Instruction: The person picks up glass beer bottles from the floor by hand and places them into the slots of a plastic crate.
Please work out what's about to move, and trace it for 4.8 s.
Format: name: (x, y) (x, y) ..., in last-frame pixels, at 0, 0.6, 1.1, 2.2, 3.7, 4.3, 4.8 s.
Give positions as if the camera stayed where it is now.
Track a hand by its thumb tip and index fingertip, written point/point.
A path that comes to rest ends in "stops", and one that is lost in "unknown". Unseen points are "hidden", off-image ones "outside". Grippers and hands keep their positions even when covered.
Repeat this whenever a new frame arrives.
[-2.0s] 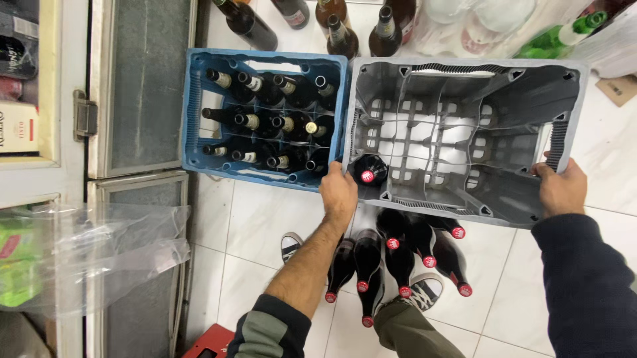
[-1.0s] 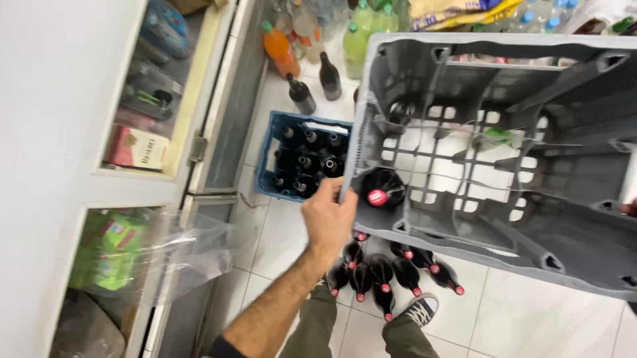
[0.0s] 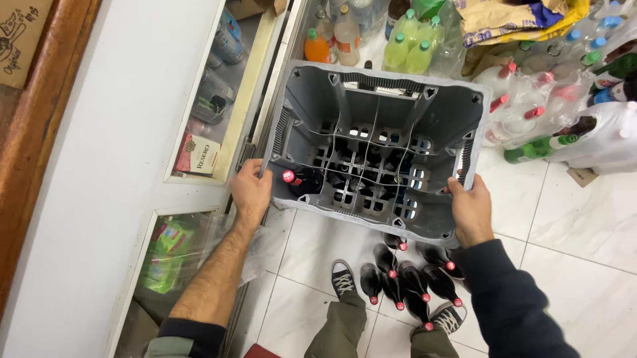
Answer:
gray plastic crate: (376, 154) (374, 153) (369, 157) (361, 150) stops
dark beer bottle with red cap: (487, 256) (487, 256) (487, 256) (487, 256) outside (517, 353) (325, 186)
left hand: (264, 171)/(263, 163) (265, 172)/(262, 164) (267, 175)/(261, 161) (444, 325)/(443, 307) outside outside/(474, 274) (353, 238)/(315, 148)
right hand: (450, 179)/(456, 172) (447, 182)/(452, 179) (437, 181)/(466, 159) (499, 276)/(499, 262) outside unknown

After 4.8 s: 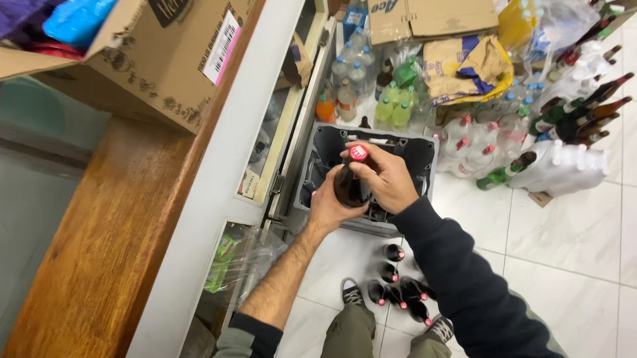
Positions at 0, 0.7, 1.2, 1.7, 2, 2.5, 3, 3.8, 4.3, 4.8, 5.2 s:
dark beer bottle with red cap: (352, 182) (344, 198) (344, 203) (344, 203) (349, 205) stops
dark beer bottle with red cap: (471, 288) (471, 288) (471, 288) (471, 288) (471, 288) (471, 288) (468, 285) (525, 276) (526, 255) (469, 227) (395, 198)
left hand: (369, 210)/(345, 164) (346, 211)/(334, 190) (349, 225)/(338, 205) (350, 231)/(344, 206) (388, 253)/(389, 237) (454, 311)/(457, 301) (447, 319)/(445, 312) (512, 308)/(501, 261) (534, 287)/(512, 237) (502, 256)/(466, 210) (402, 173)/(395, 162)
right hand: (350, 162)/(347, 142) (342, 196)/(344, 182) (344, 211)/(345, 202) (346, 210)/(344, 199) (414, 223)/(415, 209) (483, 302)/(489, 294) (474, 296)/(470, 296) (542, 283)/(536, 280) (535, 244)/(540, 230) (472, 269)/(460, 225) (397, 236)/(399, 188)

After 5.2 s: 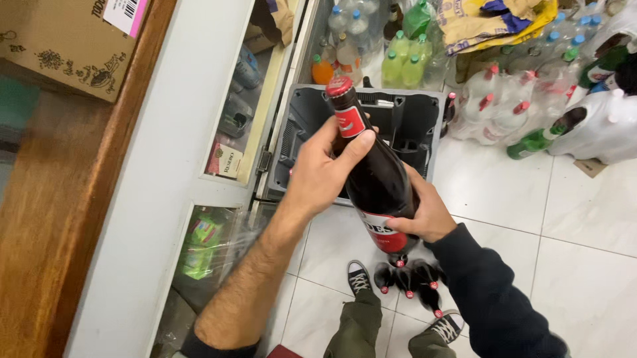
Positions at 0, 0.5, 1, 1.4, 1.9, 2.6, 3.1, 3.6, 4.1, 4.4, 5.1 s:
dark beer bottle with red cap: (376, 174) (355, 155) (360, 175) (369, 189) stops
dark beer bottle with red cap: (474, 259) (474, 259) (474, 259) (474, 259) (474, 259) (474, 259) (476, 259) (501, 269) (573, 290) (547, 243) (411, 156)
left hand: (371, 136)/(367, 120) (362, 149)/(350, 134) (366, 178)/(357, 163) (368, 195)/(365, 182) (364, 194)/(367, 184) (479, 299)/(485, 285) (472, 289)/(469, 276) (486, 294)/(481, 275) (575, 316)/(559, 261) (564, 285)/(522, 213) (429, 187)/(399, 135)
right hand: (384, 225)/(389, 159) (368, 193)/(377, 136) (422, 195)/(430, 167) (423, 204)/(425, 183) (422, 212)/(423, 193) (489, 294)/(495, 279) (466, 276)/(465, 263) (500, 281)/(506, 278) (580, 290)/(595, 272) (573, 237)/(571, 205) (410, 144)/(409, 118)

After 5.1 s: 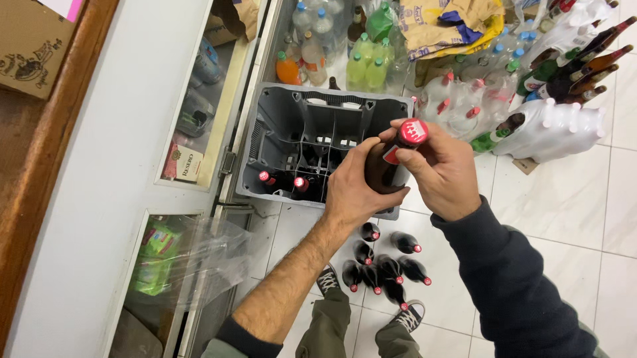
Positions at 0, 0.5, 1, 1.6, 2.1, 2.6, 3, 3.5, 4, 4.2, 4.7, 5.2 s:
dark beer bottle with red cap: (392, 162) (378, 175) (374, 193) (370, 198) (377, 198) stops
dark beer bottle with red cap: (404, 243) (404, 243) (404, 243) (404, 243) (404, 243) (406, 245) (403, 244) (428, 259) (497, 255) (523, 222) (421, 141) (347, 149)
left hand: (408, 193)/(378, 140) (387, 196)/(378, 161) (375, 207)/(373, 179) (365, 212)/(362, 183) (421, 269)/(423, 251) (416, 266)/(414, 250) (408, 257)/(409, 253) (448, 262)/(443, 259) (567, 267)/(546, 239) (586, 240)/(564, 202) (472, 137)/(433, 116) (351, 134)/(344, 126)
right hand: (394, 151)/(391, 123) (375, 176)/(380, 156) (377, 202)/(377, 185) (371, 206)/(367, 191) (445, 256)/(449, 239) (423, 273)/(427, 253) (419, 267)/(425, 249) (428, 275)/(441, 242) (473, 285)/(492, 252) (473, 285)/(498, 246) (375, 214)/(398, 155) (326, 170)/(344, 117)

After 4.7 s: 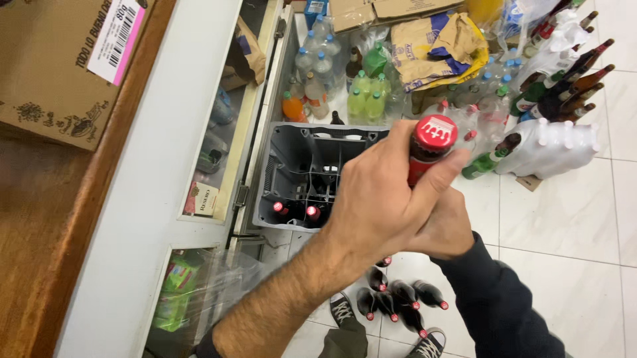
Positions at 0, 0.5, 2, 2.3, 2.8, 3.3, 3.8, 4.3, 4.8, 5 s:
dark beer bottle with red cap: (423, 164) (355, 175) (351, 188) stops
dark beer bottle with red cap: (430, 294) (430, 294) (430, 294) (430, 294) (430, 294) (432, 295) (475, 301) (556, 306) (521, 229) (455, 191)
left hand: (463, 160)/(431, 144) (359, 162)/(351, 155) (365, 190)/(356, 165) (436, 284)/(439, 271) (435, 316)/(445, 304) (436, 305)/(434, 304) (492, 315)/(489, 308) (621, 324)/(602, 294) (602, 241)/(565, 201) (514, 187)/(481, 152)
right hand: (387, 234)/(403, 178) (337, 195)/(350, 146) (418, 285)/(418, 270) (443, 318)/(448, 304) (444, 334)/(449, 319) (446, 334)/(448, 319) (463, 322)/(481, 289) (499, 313)/(523, 283) (460, 272)/(473, 245) (418, 240)/(432, 198)

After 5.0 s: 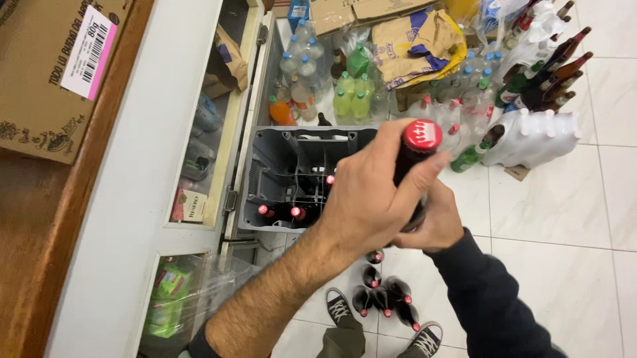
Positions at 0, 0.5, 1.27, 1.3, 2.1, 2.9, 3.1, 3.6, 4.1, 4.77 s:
dark beer bottle with red cap: (413, 174) (361, 164) (367, 175) (367, 176) (365, 184) stops
dark beer bottle with red cap: (398, 289) (398, 289) (398, 289) (398, 289) (398, 289) (399, 291) (398, 288) (414, 288) (451, 296) (368, 230)
left hand: (442, 160)/(421, 131) (365, 151)/(359, 135) (374, 169)/(367, 158) (375, 171)/(368, 160) (382, 203)/(387, 187) (402, 308)/(403, 303) (401, 303)/(402, 302) (421, 299)/(416, 297) (465, 304)/(468, 299) (357, 239)/(352, 208)
right hand: (387, 226)/(399, 184) (350, 190)/(360, 152) (388, 252)/(399, 226) (387, 254)/(397, 229) (417, 299)/(421, 282) (412, 341)/(414, 326) (409, 335)/(411, 320) (417, 321)/(426, 292) (441, 307)/(453, 276) (337, 273)/(349, 243)

